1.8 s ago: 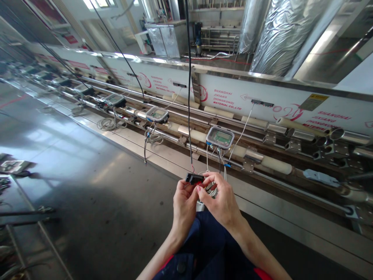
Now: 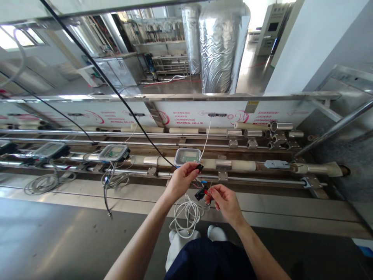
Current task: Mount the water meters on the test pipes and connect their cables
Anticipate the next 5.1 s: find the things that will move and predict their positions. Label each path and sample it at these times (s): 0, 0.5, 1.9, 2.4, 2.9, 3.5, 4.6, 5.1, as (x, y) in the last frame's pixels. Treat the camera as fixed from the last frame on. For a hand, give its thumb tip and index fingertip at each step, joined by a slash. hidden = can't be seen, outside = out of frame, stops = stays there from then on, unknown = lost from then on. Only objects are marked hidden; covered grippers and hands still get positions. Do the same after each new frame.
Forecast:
black clip connector on white wire: (199, 167) (196, 171) (198, 169) (199, 171) (199, 172) (199, 173) (213, 181) hidden
meter lead with thin wire ends: (209, 191) (206, 190) (204, 181) (205, 181) (205, 181) (205, 182) (208, 202) (208, 202)
left hand: (199, 171)/(199, 167) (198, 171)/(197, 168) (198, 175)/(194, 172) (200, 176)/(198, 172) (198, 178)/(198, 175) (198, 179)/(198, 176) (160, 238)/(161, 224) outside
right hand: (211, 189)/(208, 193) (208, 192)/(204, 194) (205, 181)/(207, 187) (207, 183)/(205, 187) (206, 183)/(204, 188) (206, 184)/(204, 188) (221, 201)/(224, 199) (100, 247)/(102, 247)

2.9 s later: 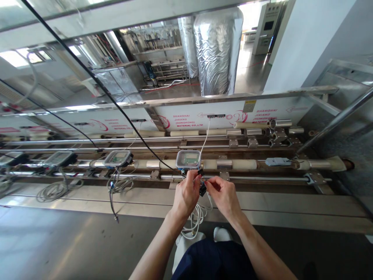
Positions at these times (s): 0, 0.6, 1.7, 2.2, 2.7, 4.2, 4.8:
black clip connector on white wire: (200, 173) (201, 174) (215, 181) hidden hidden hidden hidden
meter lead with thin wire ends: (205, 181) (205, 182) (211, 203) stops
meter lead with thin wire ends: (113, 209) (113, 209) (113, 209) (113, 209) (112, 217) (77, 202) (71, 193)
left hand: (198, 178)/(198, 175) (198, 179)/(198, 176) (165, 239)/(165, 224) outside outside (48, 194)/(58, 199) (47, 194)/(60, 192)
right hand: (206, 182)/(205, 188) (206, 184)/(204, 188) (223, 201)/(226, 198) (108, 249)/(110, 250) (97, 226)/(100, 221) (77, 195)/(76, 207) (44, 192)/(51, 196)

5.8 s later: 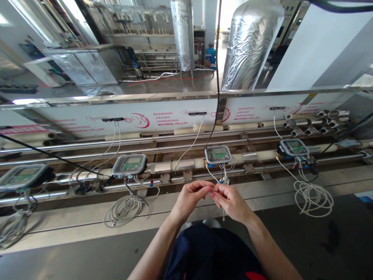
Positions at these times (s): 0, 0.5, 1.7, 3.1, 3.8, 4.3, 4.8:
meter lead with thin wire ends: (212, 190) (207, 187) (215, 183) (216, 173) (215, 173) stops
black clip connector on black cable: (206, 149) (206, 149) (206, 149) (207, 169) (207, 171) stops
left hand: (211, 187)/(213, 188) (197, 177)/(197, 182) (210, 183)/(207, 188) (210, 173)/(203, 172) (209, 176)/(202, 176) stops
right hand: (210, 193)/(211, 201) (210, 190)/(209, 195) (218, 184)/(217, 188) (217, 177)/(216, 181) (215, 177)/(214, 181) (214, 177)/(215, 184) (214, 180)/(214, 184)

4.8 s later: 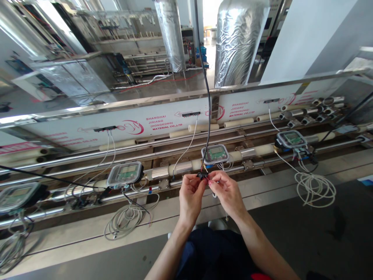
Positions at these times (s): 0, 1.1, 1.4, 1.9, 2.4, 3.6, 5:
meter lead with thin wire ends: (210, 179) (216, 182) (207, 191) (207, 186) (205, 185) stops
black clip connector on black cable: (203, 176) (205, 171) (201, 168) stops
black clip connector on white wire: (174, 178) (174, 178) (174, 178) (173, 177) (181, 175) (191, 177) (194, 177)
left hand: (206, 180)/(199, 179) (201, 190)/(202, 196) (188, 183)/(187, 184) (174, 181)/(175, 180) (183, 179)/(178, 176) (190, 181)/(187, 177) (193, 180)/(190, 179)
right hand: (210, 183)/(211, 187) (212, 185)/(211, 180) (203, 193)/(198, 195) (204, 188)/(201, 187) (203, 187)/(199, 186) (201, 187)/(200, 190) (201, 188)/(199, 190)

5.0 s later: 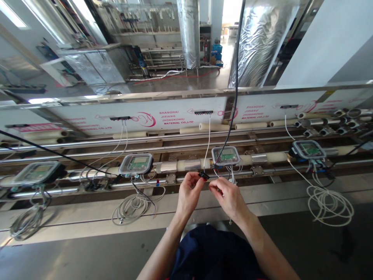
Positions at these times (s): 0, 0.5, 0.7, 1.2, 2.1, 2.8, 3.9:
black clip connector on white wire: (204, 176) (205, 177) (205, 177) (206, 176) (213, 174) (196, 167) (196, 167)
meter lead with thin wire ends: (152, 202) (152, 202) (152, 202) (152, 202) (152, 202) (152, 202) (139, 191)
left hand: (204, 179)/(201, 177) (205, 180)/(202, 179) (204, 181)/(202, 180) (205, 181)/(204, 180) (194, 193)/(195, 188) (81, 277)/(93, 271) (78, 243)/(88, 241)
right hand: (212, 188)/(209, 189) (214, 185)/(212, 187) (213, 185)/(212, 186) (214, 184)/(213, 186) (213, 184)/(210, 178) (136, 231)/(135, 227) (128, 188)/(136, 188)

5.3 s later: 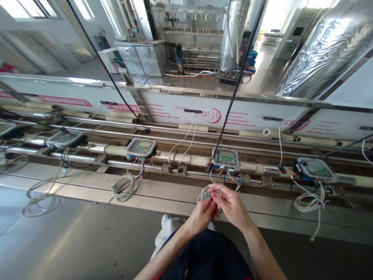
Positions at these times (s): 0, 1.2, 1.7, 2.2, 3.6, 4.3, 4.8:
meter lead with thin wire ends: (211, 195) (205, 200) (206, 200) (212, 204) (210, 194) (211, 193) (219, 191)
left hand: (218, 200)/(219, 214) (200, 194)/(203, 196) (203, 194)/(202, 189) (210, 209)/(209, 216) (208, 191)/(207, 193) (210, 192)/(209, 195) (219, 189)/(215, 192)
right hand: (213, 196)/(209, 191) (205, 200)/(205, 206) (208, 198)/(207, 201) (210, 195)/(209, 198) (211, 194)/(210, 199) (213, 194)/(212, 197) (221, 192)/(219, 196)

